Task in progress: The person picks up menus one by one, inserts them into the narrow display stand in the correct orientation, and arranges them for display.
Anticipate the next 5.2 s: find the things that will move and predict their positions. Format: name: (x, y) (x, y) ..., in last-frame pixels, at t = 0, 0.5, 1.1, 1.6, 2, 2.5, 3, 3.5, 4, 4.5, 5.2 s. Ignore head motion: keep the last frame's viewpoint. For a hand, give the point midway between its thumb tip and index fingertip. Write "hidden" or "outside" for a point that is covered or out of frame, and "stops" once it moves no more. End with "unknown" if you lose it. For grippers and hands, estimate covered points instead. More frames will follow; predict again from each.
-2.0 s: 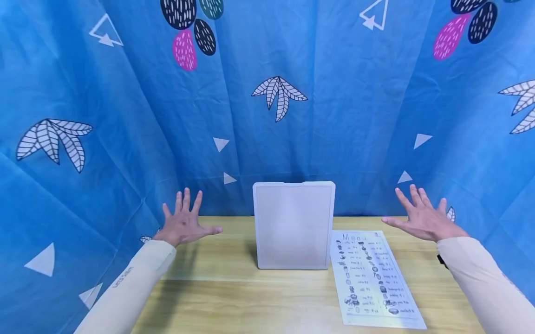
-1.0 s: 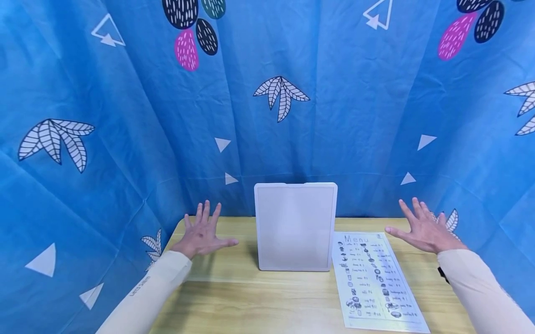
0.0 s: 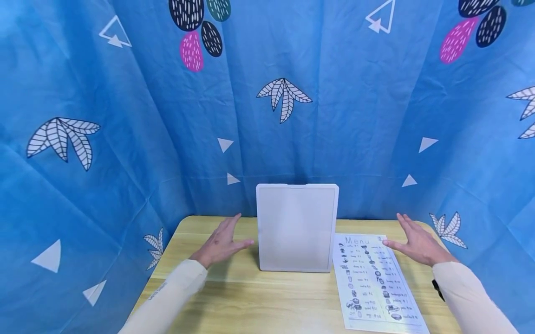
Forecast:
left hand: (243, 227) (249, 232) (260, 240) (270, 245) (279, 250) (290, 254) (299, 261) (306, 267) (317, 274) (325, 278) (326, 286)
right hand: (389, 229) (390, 233) (388, 235) (387, 236) (386, 237) (387, 241) (386, 246) (392, 248) (391, 252) (391, 253) (392, 258)

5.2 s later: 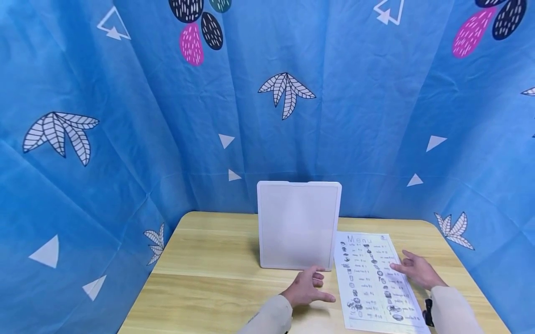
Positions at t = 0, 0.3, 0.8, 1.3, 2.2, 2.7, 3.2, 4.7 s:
white paper menu sheet: (374, 277) (372, 278) (366, 279) (362, 279) (352, 273) (348, 271) (344, 269) (341, 254)
left hand: (328, 286) (328, 287) (332, 290) (335, 290) (332, 283) (336, 281) (337, 281) (336, 258)
right hand: (396, 258) (393, 259) (388, 260) (383, 259) (367, 260) (359, 260) (348, 259) (348, 248)

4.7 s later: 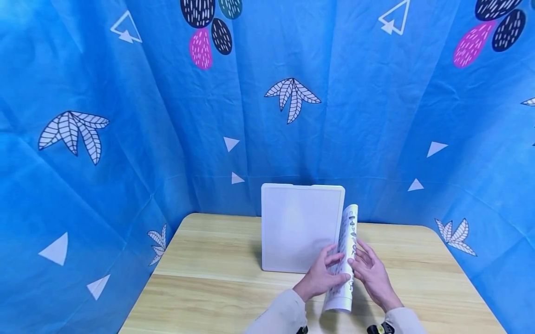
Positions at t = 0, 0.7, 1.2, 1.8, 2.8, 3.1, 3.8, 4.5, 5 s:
white paper menu sheet: (345, 257) (347, 246) (349, 237) (346, 228) (342, 222) (336, 220) (329, 208) (321, 185) (318, 173)
left hand: (340, 261) (338, 248) (339, 238) (332, 222) (321, 215) (309, 214) (291, 202) (276, 180) (271, 166)
right hand: (352, 251) (352, 242) (355, 233) (349, 226) (342, 223) (342, 221) (354, 218) (358, 203) (354, 192)

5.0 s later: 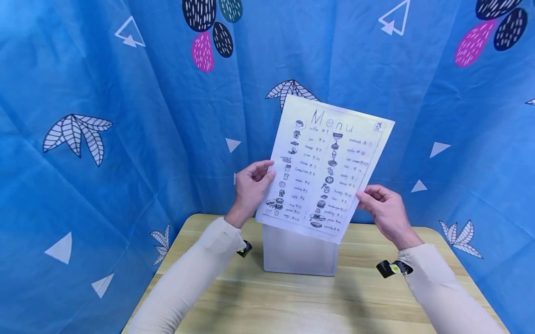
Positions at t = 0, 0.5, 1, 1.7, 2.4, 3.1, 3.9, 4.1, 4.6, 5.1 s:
white paper menu sheet: (318, 173) (314, 159) (309, 150) (308, 141) (302, 128) (301, 117) (302, 121) (302, 121) (303, 123) (305, 125)
left hand: (271, 167) (268, 152) (265, 144) (264, 133) (259, 122) (258, 116) (258, 122) (258, 122) (259, 124) (260, 127)
right hand: (354, 192) (349, 180) (344, 172) (341, 158) (335, 145) (332, 137) (334, 139) stops

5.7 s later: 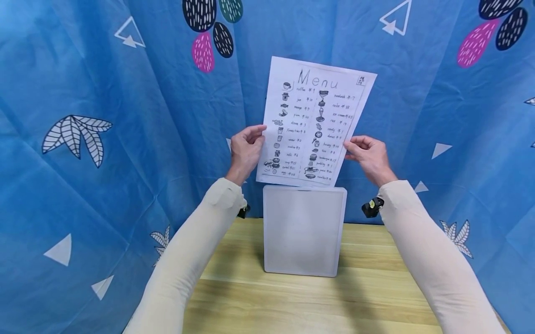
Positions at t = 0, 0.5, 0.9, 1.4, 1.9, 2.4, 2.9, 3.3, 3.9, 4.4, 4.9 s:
white paper menu sheet: (308, 127) (310, 129) (310, 131) (310, 133) (309, 135) (309, 135) (309, 136) (309, 136) (308, 138) (309, 141) (309, 144)
left hand: (261, 130) (263, 134) (262, 137) (264, 140) (263, 142) (264, 143) (264, 144) (264, 144) (264, 146) (264, 149) (265, 151)

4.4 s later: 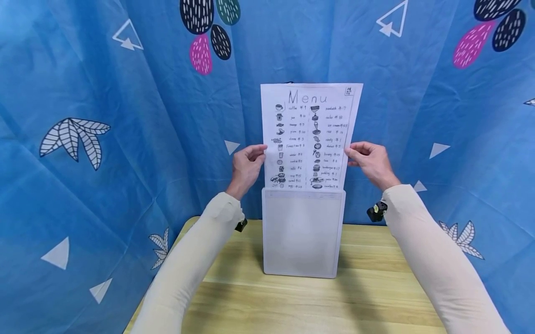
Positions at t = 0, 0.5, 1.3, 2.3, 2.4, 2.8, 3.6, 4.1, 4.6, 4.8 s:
white paper menu sheet: (307, 143) (306, 146) (306, 148) (306, 151) (306, 151) (305, 154) (306, 156) (305, 159) stops
left hand: (262, 151) (262, 153) (263, 153) (261, 156) (261, 156) (261, 159) (262, 161) stops
right hand: (343, 149) (343, 152) (342, 147) (348, 109) (349, 110) (348, 112) (348, 116) (347, 118) stops

